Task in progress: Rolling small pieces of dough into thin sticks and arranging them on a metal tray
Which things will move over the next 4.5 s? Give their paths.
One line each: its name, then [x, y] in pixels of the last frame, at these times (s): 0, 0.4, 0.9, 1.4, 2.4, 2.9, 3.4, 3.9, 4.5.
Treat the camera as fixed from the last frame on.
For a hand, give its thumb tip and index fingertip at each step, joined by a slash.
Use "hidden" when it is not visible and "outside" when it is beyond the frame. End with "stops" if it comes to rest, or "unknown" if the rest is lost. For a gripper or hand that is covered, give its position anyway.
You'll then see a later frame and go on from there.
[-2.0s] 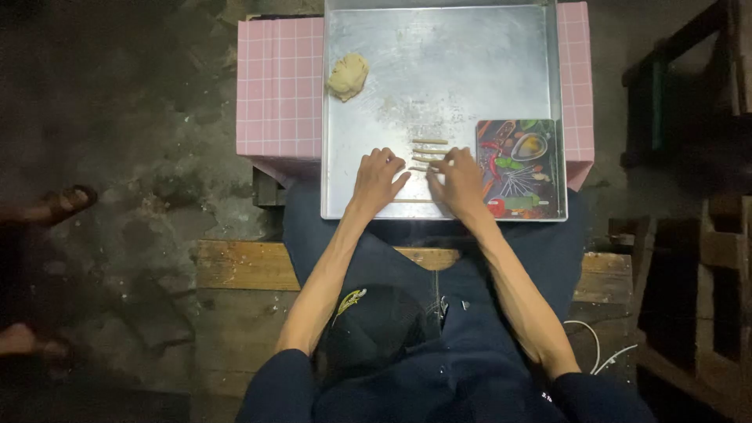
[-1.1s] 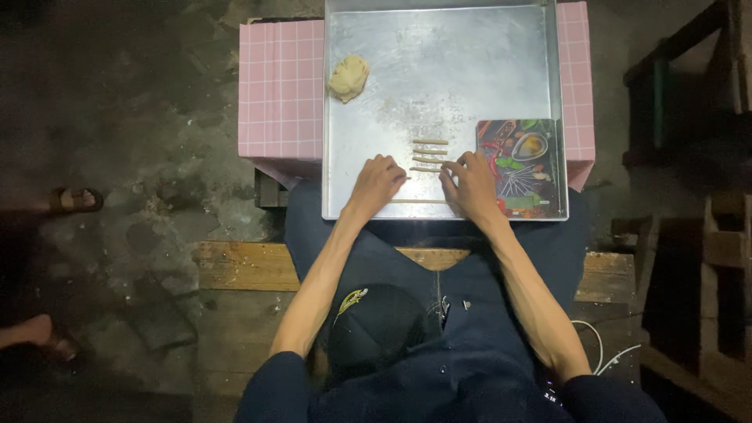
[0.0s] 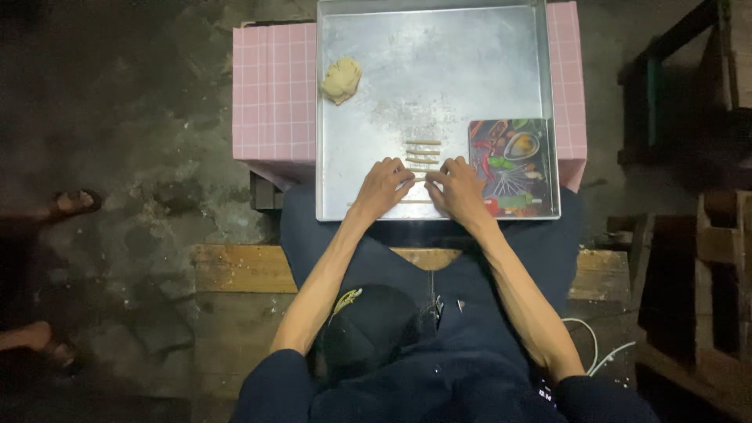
short dough stick: [421, 170] [421, 170] [421, 170] [421, 170] [421, 170] [421, 170] [421, 170] [421, 170] [405, 167]
left hand: [413, 184]/[411, 180] [409, 180]/[410, 178] [409, 184]/[408, 177] [410, 180]/[410, 179] [413, 180]/[413, 178] [405, 178]/[402, 174] [410, 168]/[409, 164] [404, 169]/[403, 167] [393, 165]/[391, 164]
right hand: [428, 183]/[429, 182] [426, 181]/[431, 184] [428, 183]/[432, 184] [417, 181]/[420, 183] [430, 184]/[432, 183] [439, 182]/[442, 180] [436, 145]/[437, 136] [424, 144]/[427, 141] [422, 142]/[424, 139]

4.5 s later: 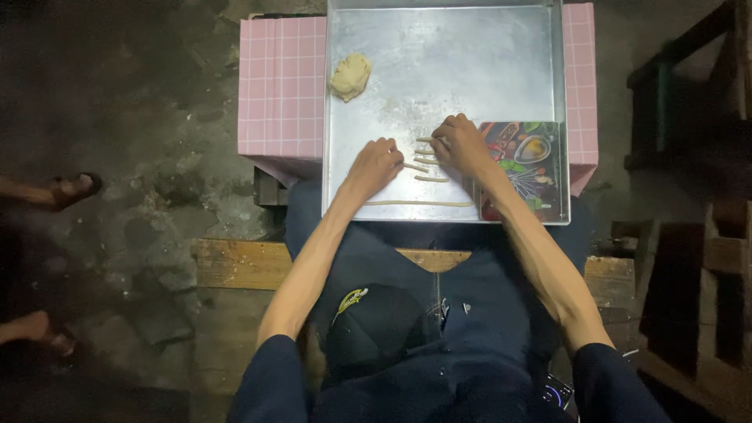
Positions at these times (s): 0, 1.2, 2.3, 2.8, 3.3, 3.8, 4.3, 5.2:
short dough stick: [430, 140] [361, 137] stops
short dough stick: [427, 152] [425, 152] [361, 132] [365, 129] [360, 127] stops
short dough stick: [428, 161] [428, 161] hidden [406, 154] [358, 153] stops
short dough stick: [414, 167] [356, 156] stops
slightly bent dough stick: [431, 179] [431, 179] [431, 179] [423, 177] [415, 174] [406, 172] [346, 172] [348, 172]
long thin dough rope: [417, 203] [417, 203] [417, 203] [417, 203] [417, 203] [417, 203] [417, 203] [416, 187]
left hand: [401, 164]/[399, 163] [357, 136]/[358, 129] [345, 132]/[344, 128] [354, 129]/[352, 130] [346, 134]/[348, 128] [346, 163]/[343, 161] [327, 174]/[327, 171] [389, 194]/[385, 192]
right hand: [432, 142]/[434, 139] [431, 158]/[431, 153] [415, 153]/[415, 147] [407, 161]/[408, 157] [408, 172]/[410, 163] [406, 174]/[407, 173] [358, 174]/[357, 169] [450, 189]/[448, 188]

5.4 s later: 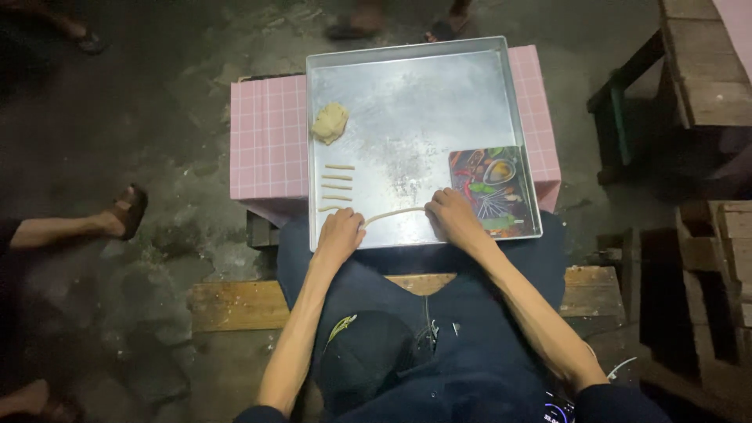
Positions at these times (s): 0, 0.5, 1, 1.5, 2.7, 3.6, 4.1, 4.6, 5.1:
long thin dough rope: [395, 211] [390, 217] [402, 213] [409, 205] [390, 193] [411, 210] [402, 209] [396, 210] [360, 229]
short dough stick: hidden hidden hidden hidden hidden hidden hidden [405, 206] [399, 192]
left hand: [363, 232]/[361, 224] [342, 228]/[344, 229] [395, 223]/[395, 214] [395, 208]/[394, 203] [382, 196]/[381, 187] [405, 212]/[404, 211] [399, 213]/[398, 210] [395, 211]/[393, 211] [414, 219]/[411, 217]
right hand: [429, 213]/[428, 213] [430, 207]/[428, 207] [432, 208]/[429, 206] [432, 205]/[431, 201] [388, 195]/[406, 165] [423, 213]/[422, 210] [407, 214]/[406, 212] [406, 211]/[406, 211] [405, 192]/[405, 191]

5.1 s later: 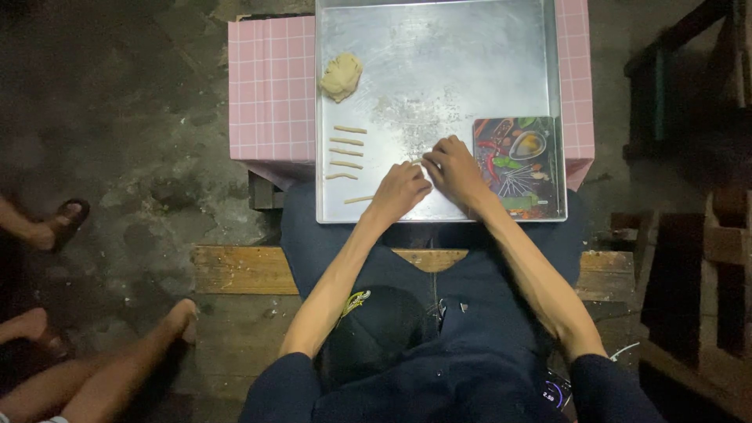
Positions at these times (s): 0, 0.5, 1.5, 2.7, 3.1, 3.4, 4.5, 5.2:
long thin dough rope: [370, 197] [398, 192] [412, 171] [401, 168] [398, 171] [394, 172] [403, 190] [404, 182]
left hand: [431, 190]/[427, 188] [405, 160]/[403, 157] [399, 171]/[396, 169] [401, 172]/[399, 170] [398, 172]/[397, 171] [393, 176]/[394, 175] [398, 202]/[394, 184] [384, 192]/[380, 179]
right hand: [423, 161]/[423, 159] [427, 159]/[427, 156] [427, 177]/[430, 174] [405, 172]/[406, 171] [402, 171]/[407, 173] [404, 172]/[406, 172] [426, 191]/[423, 181] [433, 185]/[436, 179]

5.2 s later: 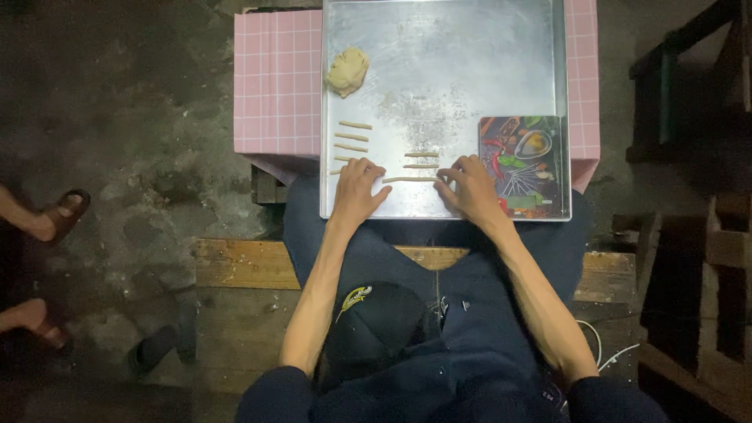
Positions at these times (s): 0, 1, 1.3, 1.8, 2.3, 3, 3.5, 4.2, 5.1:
long thin dough rope: [408, 180] [404, 177] [393, 179] [390, 178] [419, 140] [420, 144] [363, 120] [359, 126] [356, 126]
left hand: [388, 189]/[384, 176] [403, 178]/[401, 178] [395, 179]/[392, 180] [387, 185]/[383, 177] [422, 150]/[423, 144] [414, 148]/[411, 146] [364, 120]/[362, 120] [348, 127]/[347, 126] [405, 168]/[403, 168]
right hand: [436, 183]/[439, 177] [409, 179]/[411, 182] [411, 181]/[407, 179] [447, 173]/[444, 168] [446, 175]/[446, 172] [443, 176]/[445, 175] [443, 176]/[446, 176] [443, 176]/[445, 177] [422, 151]/[424, 149]

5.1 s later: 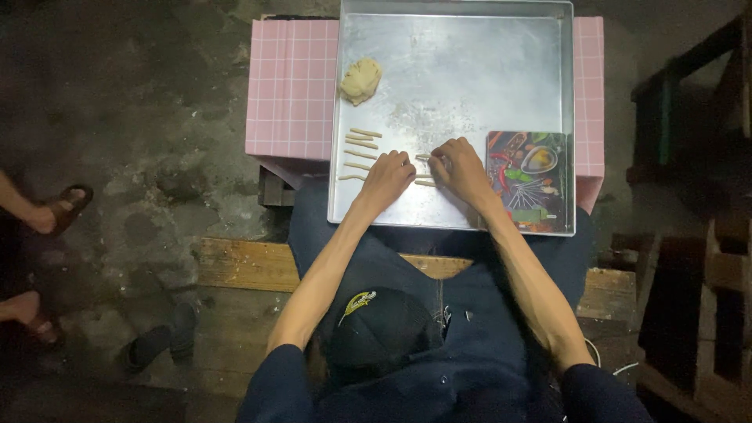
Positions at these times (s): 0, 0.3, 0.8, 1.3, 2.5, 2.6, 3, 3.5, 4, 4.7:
short dough stick: [427, 157] [390, 126] [379, 131] stops
short dough stick: [422, 176] [380, 194] [365, 196] [359, 189] stops
short dough stick: [427, 183] [427, 183] [424, 185] [503, 162] [539, 174] [539, 174] [522, 173] [503, 173] [442, 163] hidden
left hand: [413, 176]/[411, 176] [368, 193]/[364, 195] [355, 193]/[353, 190] [353, 191]/[353, 192] [508, 244]/[506, 206] [475, 209]/[483, 166] [406, 164]/[450, 169] [369, 143]/[380, 159] [342, 116]/[327, 105] [348, 119]/[337, 111]
right hand: [430, 160]/[433, 158] [391, 130]/[394, 128] [414, 190]/[419, 175] [504, 169]/[504, 161] [529, 201]/[485, 185] [521, 187]/[460, 166] [513, 171]/[534, 139] [497, 172]/[498, 171] [432, 189]/[444, 166] [424, 94]/[451, 71]

